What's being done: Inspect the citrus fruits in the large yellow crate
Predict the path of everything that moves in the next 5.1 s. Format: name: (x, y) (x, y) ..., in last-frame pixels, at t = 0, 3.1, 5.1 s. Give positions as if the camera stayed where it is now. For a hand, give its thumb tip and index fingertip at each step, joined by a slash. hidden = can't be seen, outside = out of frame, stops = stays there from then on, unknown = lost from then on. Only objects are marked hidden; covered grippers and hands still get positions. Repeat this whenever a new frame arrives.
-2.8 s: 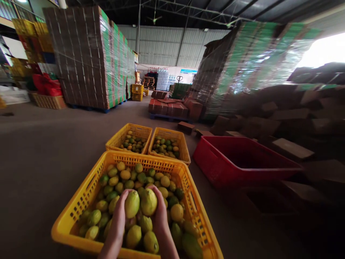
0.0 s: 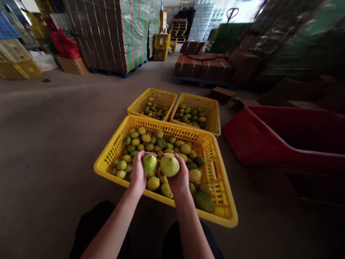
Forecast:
left hand: (143, 151)/(152, 156) (137, 170)/(137, 172) (165, 147)/(158, 148)
right hand: (174, 153)/(168, 155) (176, 174)/(177, 168) (179, 171)/(179, 164)

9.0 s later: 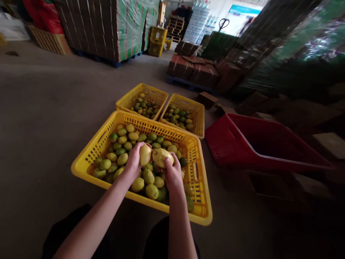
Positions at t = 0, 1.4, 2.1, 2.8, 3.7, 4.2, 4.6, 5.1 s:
small yellow lemon: hidden (149, 150) (142, 150) (141, 155) (140, 152) (145, 158) (153, 169) (156, 173)
large yellow lemon: (162, 158) (163, 163) (165, 162) (164, 162) (165, 164) (170, 171) (178, 180) (174, 180)
right hand: (164, 155)/(165, 157) (170, 153)/(164, 153) (170, 152)/(165, 151) (166, 152)/(162, 153) (171, 151)/(164, 154) (176, 159)/(171, 162) (184, 169)/(178, 171) (182, 167)/(177, 170)

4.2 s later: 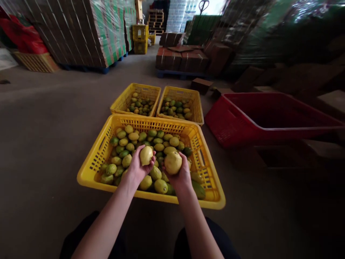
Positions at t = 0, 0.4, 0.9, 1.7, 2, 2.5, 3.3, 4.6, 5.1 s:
small yellow lemon: (146, 155) (157, 165) (159, 168) (149, 160) (142, 161) (147, 165) (146, 159) (150, 102) hidden
large yellow lemon: (173, 163) (183, 170) (179, 171) (167, 166) (169, 168) (166, 168) (161, 161) (188, 160) hidden
left hand: (145, 146)/(151, 148) (155, 156)/(160, 156) (156, 156)/(160, 156) (148, 153)/(154, 151) (142, 152)/(148, 151) (147, 150)/(151, 158) (146, 150)/(150, 150) (145, 101)/(148, 103) (129, 175)/(124, 176)
right hand: (177, 150)/(172, 154) (187, 158)/(180, 161) (184, 157)/(180, 160) (171, 153)/(167, 158) (172, 155)/(170, 159) (170, 151)/(163, 160) (162, 152)/(158, 154) (189, 147)/(185, 151) unknown

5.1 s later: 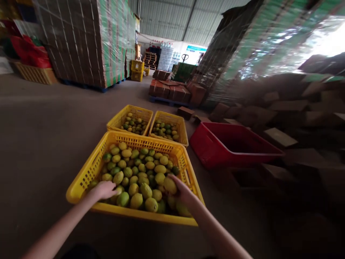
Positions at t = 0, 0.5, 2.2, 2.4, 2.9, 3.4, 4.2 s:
smooth oval yellow lemon: (160, 178) (160, 178) (156, 179) (155, 176) (156, 174) (149, 177) (139, 178)
ridged yellow lemon: (126, 153) (126, 153) (126, 153) (127, 147) (126, 152) (126, 171) (124, 174)

